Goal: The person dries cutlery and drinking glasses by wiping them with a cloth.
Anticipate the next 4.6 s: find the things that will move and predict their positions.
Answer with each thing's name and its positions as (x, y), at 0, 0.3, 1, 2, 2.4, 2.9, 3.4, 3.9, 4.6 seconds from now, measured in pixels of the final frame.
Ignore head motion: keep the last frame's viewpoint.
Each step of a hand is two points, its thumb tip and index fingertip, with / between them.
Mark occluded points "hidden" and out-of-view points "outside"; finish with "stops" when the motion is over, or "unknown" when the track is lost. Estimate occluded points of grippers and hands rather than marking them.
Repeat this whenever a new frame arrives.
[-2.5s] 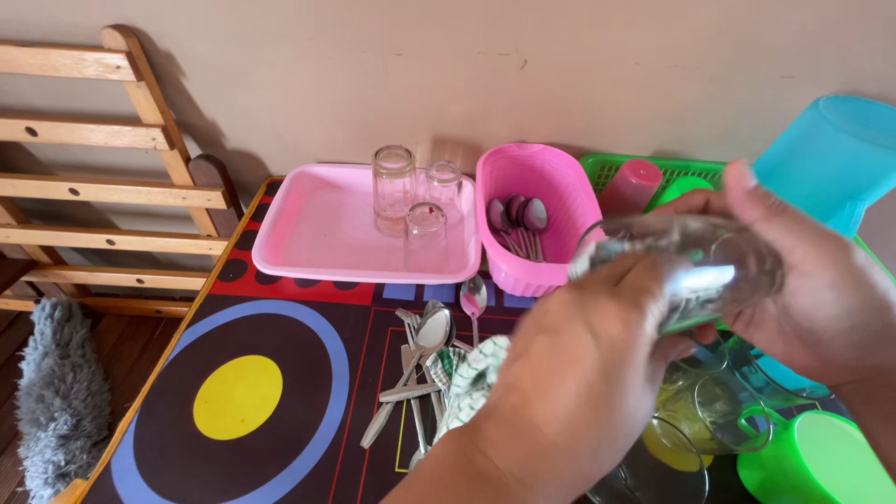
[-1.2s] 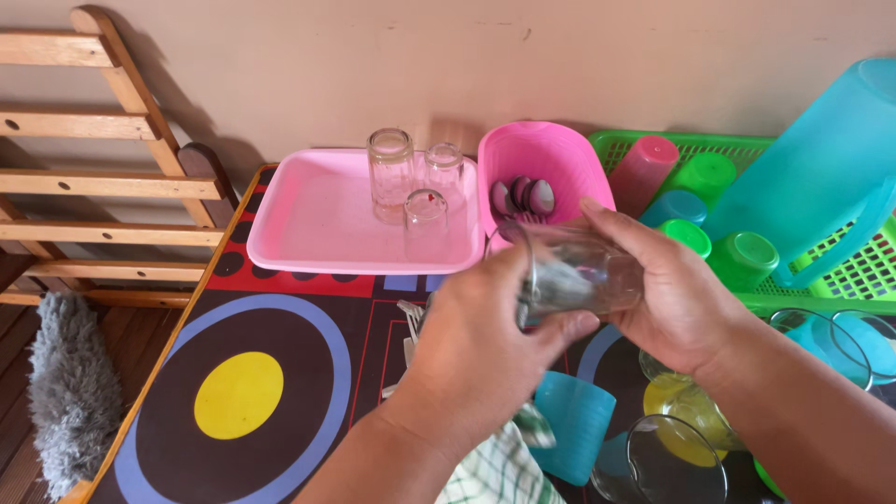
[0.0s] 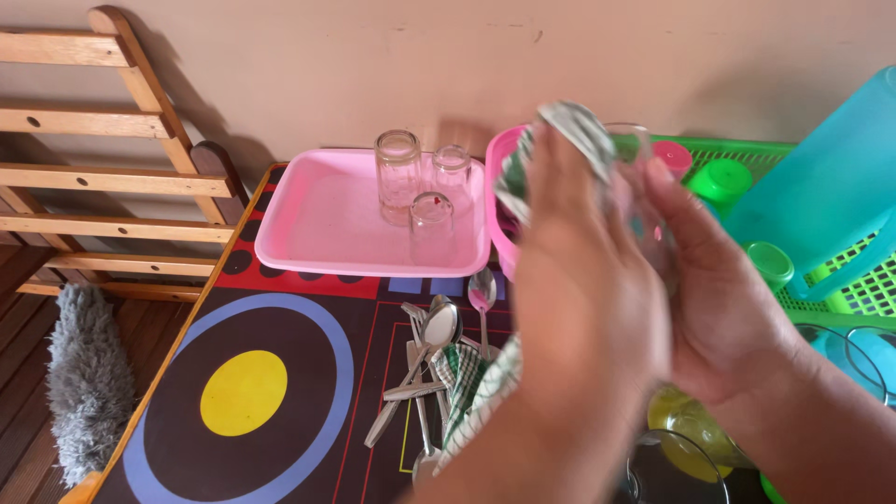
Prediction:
green and white checked cloth: (483, 385) (497, 417) (575, 422) (565, 432) (498, 411) (503, 362) (492, 324) (575, 342) (418, 412)
short clear drinking glass: (637, 210) (660, 254) (633, 233) (633, 209) (612, 292) (669, 208) (646, 236) (623, 190) (348, 226)
left hand: (604, 172)/(588, 121) (688, 270)/(658, 243) (713, 308)/(666, 232) (664, 288)/(632, 209) (636, 254)/(616, 245) (659, 199)/(621, 113) (579, 140)/(576, 127) (530, 275)/(552, 287) (382, 233)/(303, 206)
right hand: (664, 167)/(583, 179) (674, 179)/(602, 209) (679, 177)/(616, 209) (681, 161)/(633, 193) (644, 210)/(555, 251) (688, 170)/(628, 173) (679, 176)/(607, 172) (641, 153)/(655, 143) (372, 228)/(361, 233)

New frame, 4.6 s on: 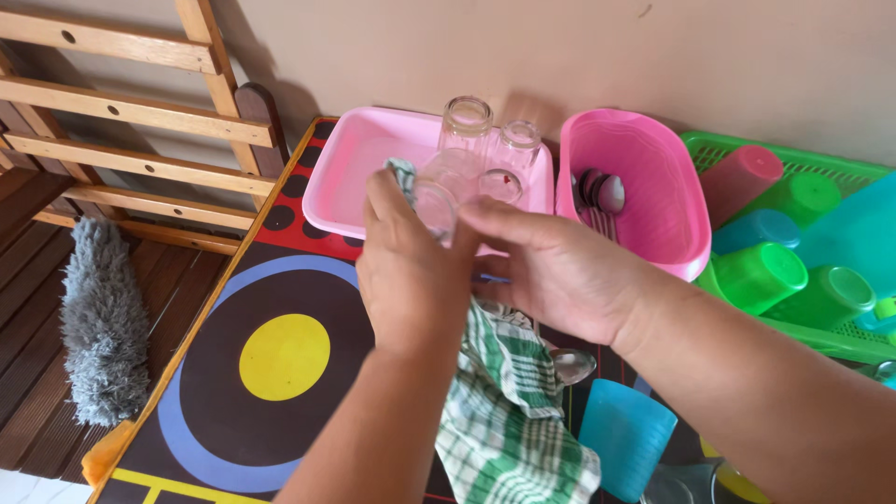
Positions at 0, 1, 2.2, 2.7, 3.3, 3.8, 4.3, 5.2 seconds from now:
green and white checked cloth: (504, 406) (495, 378) (577, 403) (799, 383) (741, 462) (752, 199) (605, 386) (597, 392)
tall clear drinking glass: hidden hidden outside outside outside (857, 266) (856, 300) (776, 291)
left hand: (474, 212)/(392, 173) (494, 188)/(474, 139) outside/(878, 356) (884, 239)/(894, 253) outside (879, 342)/(817, 271) (868, 384)/(894, 315) (855, 405)/(889, 312)
right hand: (480, 204)/(457, 209) (600, 198)/(562, 188) outside outside outside/(812, 217) outside/(820, 257) outside/(861, 266) (838, 215)/(753, 254)

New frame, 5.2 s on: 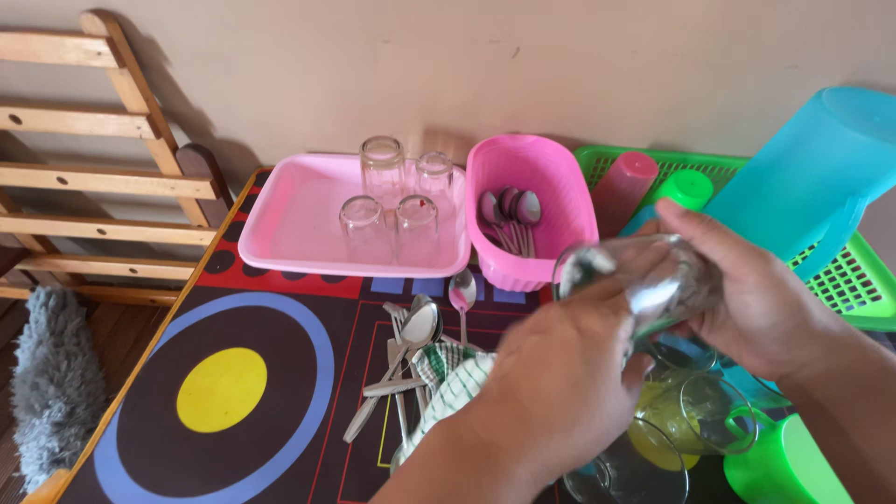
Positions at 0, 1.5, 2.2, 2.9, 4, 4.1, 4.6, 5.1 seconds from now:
green and white checked cloth: (455, 385) (475, 394) (494, 417) (459, 380) (488, 398) (525, 390) (640, 190) (610, 424)
tall clear drinking glass: (641, 284) (648, 251) (668, 246) (634, 244) (642, 215) (666, 203) (692, 252) (669, 271)
left hand: (658, 374)/(666, 292) (610, 250)/(603, 183) (669, 283)/(619, 222) (607, 183)/(536, 149) (614, 189)/(592, 178) (688, 238)/(603, 169) (691, 260)/(651, 233) (685, 308)/(655, 267)
right hand: (675, 214)/(619, 253) (672, 187)/(589, 215) (685, 200)/(612, 205) (676, 224)/(596, 219) (677, 208)/(590, 217) (697, 185)/(603, 199) (716, 177)/(645, 175) (697, 186)/(630, 235)

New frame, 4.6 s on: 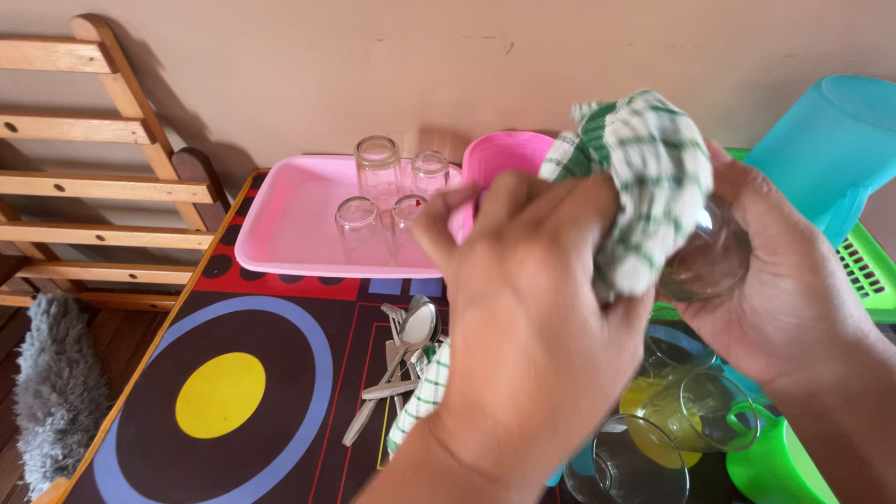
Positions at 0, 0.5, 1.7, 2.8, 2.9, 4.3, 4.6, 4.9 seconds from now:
green and white checked cloth: (637, 182) (609, 421) (636, 424) (609, 441) (618, 434) (646, 259) (593, 425) (580, 451)
tall clear drinking glass: (693, 245) (670, 265) (681, 270) (691, 260) (695, 242) (660, 232) (682, 251) (672, 277)
left hand: (690, 253)/(649, 226) (686, 302)/(655, 261) (718, 337)/(691, 286) (748, 321)/(743, 277) (745, 306)/(724, 258) (727, 309)/(692, 255) (736, 284)/(736, 260) (722, 345)/(719, 288)
right hand: (718, 167)/(645, 166) (699, 176)/(631, 228) (704, 185)/(648, 235) (778, 183)/(683, 205) (838, 162)/(693, 177) (798, 163)/(635, 205) (722, 204)/(661, 171) (770, 162)/(663, 174)

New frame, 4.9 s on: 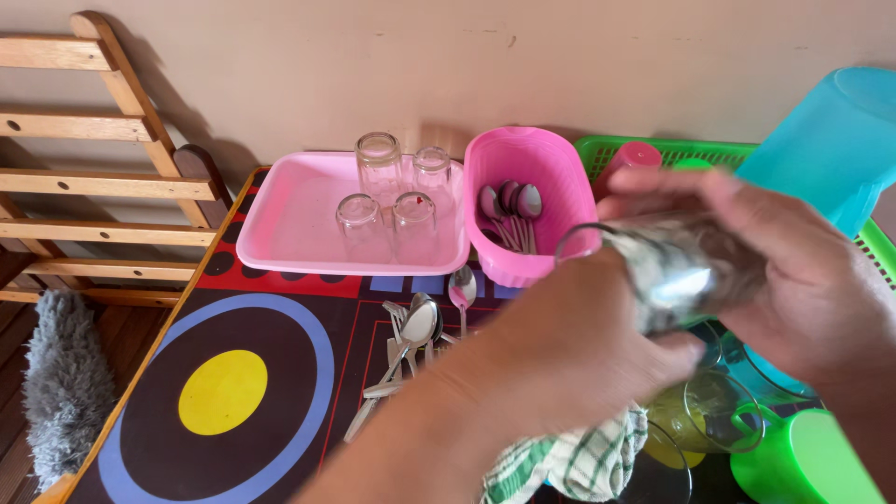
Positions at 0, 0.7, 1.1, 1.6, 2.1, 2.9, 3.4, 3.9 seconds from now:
green and white checked cloth: (574, 448) (580, 219) (615, 189) (575, 378) (577, 138) (453, 327) (591, 302) (579, 337)
tall clear drinking glass: (669, 270) (677, 177) (661, 213) (638, 264) (635, 291) (660, 317) (707, 264) (666, 283)
left hand: (718, 340)/(716, 282) (760, 185)/(683, 157) (815, 248)/(755, 174) (626, 78)/(601, 164) (652, 139)/(591, 215) (687, 105)/(618, 190) (593, 85)/(633, 167) (596, 94)/(613, 186)
right hand: (768, 151)/(660, 165) (830, 243)/(704, 171) (784, 195)/(621, 173) (663, 271)/(569, 225) (597, 323)/(576, 206) (702, 228)/(573, 230) (710, 198)/(609, 212) (683, 190)/(601, 247)

